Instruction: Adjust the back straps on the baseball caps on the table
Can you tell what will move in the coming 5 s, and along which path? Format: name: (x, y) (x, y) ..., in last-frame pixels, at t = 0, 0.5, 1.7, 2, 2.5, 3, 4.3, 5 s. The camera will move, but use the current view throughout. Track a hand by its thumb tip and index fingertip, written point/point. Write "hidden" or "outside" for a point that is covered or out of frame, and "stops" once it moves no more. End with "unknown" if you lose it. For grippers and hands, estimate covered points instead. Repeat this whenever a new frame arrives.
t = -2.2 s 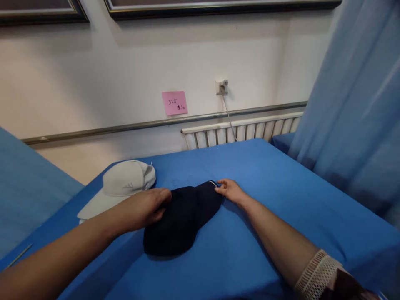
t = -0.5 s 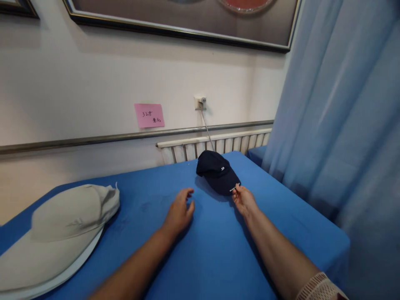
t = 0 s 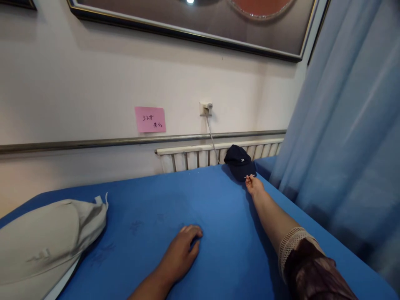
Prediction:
navy baseball cap: (239, 163) hidden (243, 172) stops
beige baseball cap: (45, 246) (45, 246) (34, 266) (51, 251) (177, 242) (179, 229) (176, 234) (187, 226)
left hand: (197, 244)/(203, 242) (198, 244)/(203, 243) outside outside (133, 230)/(131, 217) (161, 197)/(158, 188) (181, 274)/(179, 240) (149, 247)/(153, 229)

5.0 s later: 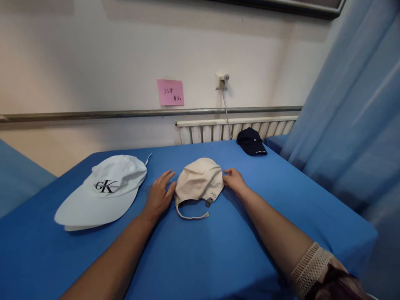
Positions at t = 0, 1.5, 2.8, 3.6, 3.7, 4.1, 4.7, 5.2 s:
beige baseball cap: (200, 181) (197, 180) (193, 181) stops
left hand: (175, 182)/(177, 173) (199, 209)/(202, 210) (195, 205)/(198, 208) (194, 208)/(197, 210) stops
right hand: (220, 176)/(221, 171) (211, 204)/(209, 202) (205, 205)/(204, 201) (204, 209)/(203, 205) stops

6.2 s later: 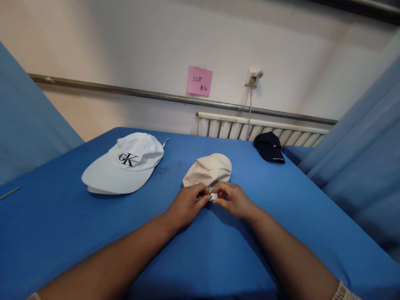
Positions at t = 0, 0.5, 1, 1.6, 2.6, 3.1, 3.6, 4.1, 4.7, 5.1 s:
right hand: (214, 200)/(214, 197) (214, 198)/(214, 194) (213, 198)/(214, 194) (212, 199)/(213, 195) (212, 199)/(213, 195) (212, 198)/(212, 193) (210, 200)/(210, 194) (219, 194)/(212, 186) (213, 193)/(215, 191) (217, 191)/(217, 191)

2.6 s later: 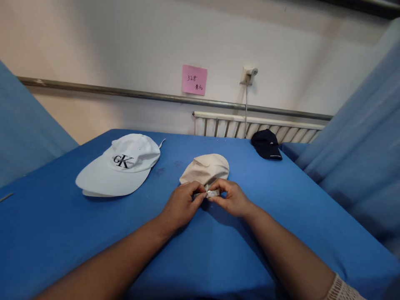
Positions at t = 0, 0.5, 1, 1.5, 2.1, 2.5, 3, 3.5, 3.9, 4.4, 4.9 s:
left hand: (205, 194)/(205, 196) (205, 196)/(205, 194) (207, 198)/(208, 197) (205, 198)/(207, 195) (206, 199)/(206, 196) (205, 198)/(206, 195) (202, 194)/(203, 191) (200, 195)/(203, 193) (200, 194)/(203, 187) (200, 191)/(201, 190) (201, 193)/(201, 192)
right hand: (210, 199)/(210, 195) (209, 197)/(210, 192) (207, 200)/(207, 194) (216, 193)/(209, 186) (211, 192)/(213, 191) (214, 190)/(215, 190) (214, 194)/(214, 192) (204, 195)/(197, 190) (205, 192)/(200, 186) (203, 192)/(201, 188) (204, 191)/(201, 189)

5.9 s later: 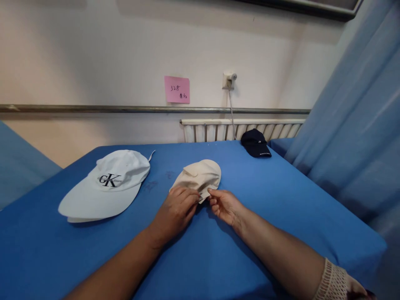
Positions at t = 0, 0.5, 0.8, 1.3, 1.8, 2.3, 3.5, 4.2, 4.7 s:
beige baseball cap: (198, 178) (197, 179) (196, 179) (191, 179) (194, 183) (194, 183) (193, 185) (193, 182) (190, 185)
left hand: (197, 204)/(201, 204) (201, 203)/(201, 201) (202, 206)/(201, 198) (191, 195)/(193, 190) (194, 195)/(193, 199) (199, 201)/(199, 202) (200, 208)/(198, 212) (194, 207)/(199, 203) (197, 213)/(195, 212)
right hand: (207, 189)/(209, 192) (205, 192)/(208, 194) (206, 192)/(208, 194) (201, 202)/(200, 192) (198, 209)/(199, 195) (202, 201)/(202, 203) (198, 205)/(203, 206) (201, 206)/(199, 208) (203, 210)/(199, 213)

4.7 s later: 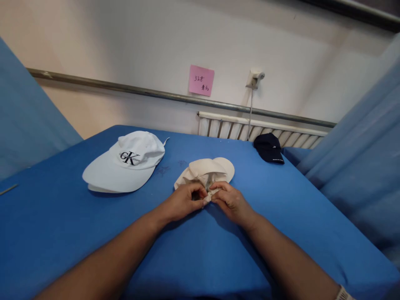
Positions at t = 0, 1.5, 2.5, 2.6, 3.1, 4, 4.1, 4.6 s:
left hand: (209, 202)/(207, 201) (207, 199)/(209, 197) (207, 198)/(207, 202) (207, 197)/(208, 200) (208, 198)/(208, 199) (208, 200)/(209, 200) (208, 201)/(209, 201) (214, 205)/(213, 193)
right hand: (214, 200)/(210, 203) (217, 198)/(210, 198) (215, 199)/(209, 200) (216, 199)/(209, 199) (217, 199)/(210, 199) (217, 198)/(210, 200) (217, 199)/(210, 200) (217, 194)/(213, 195)

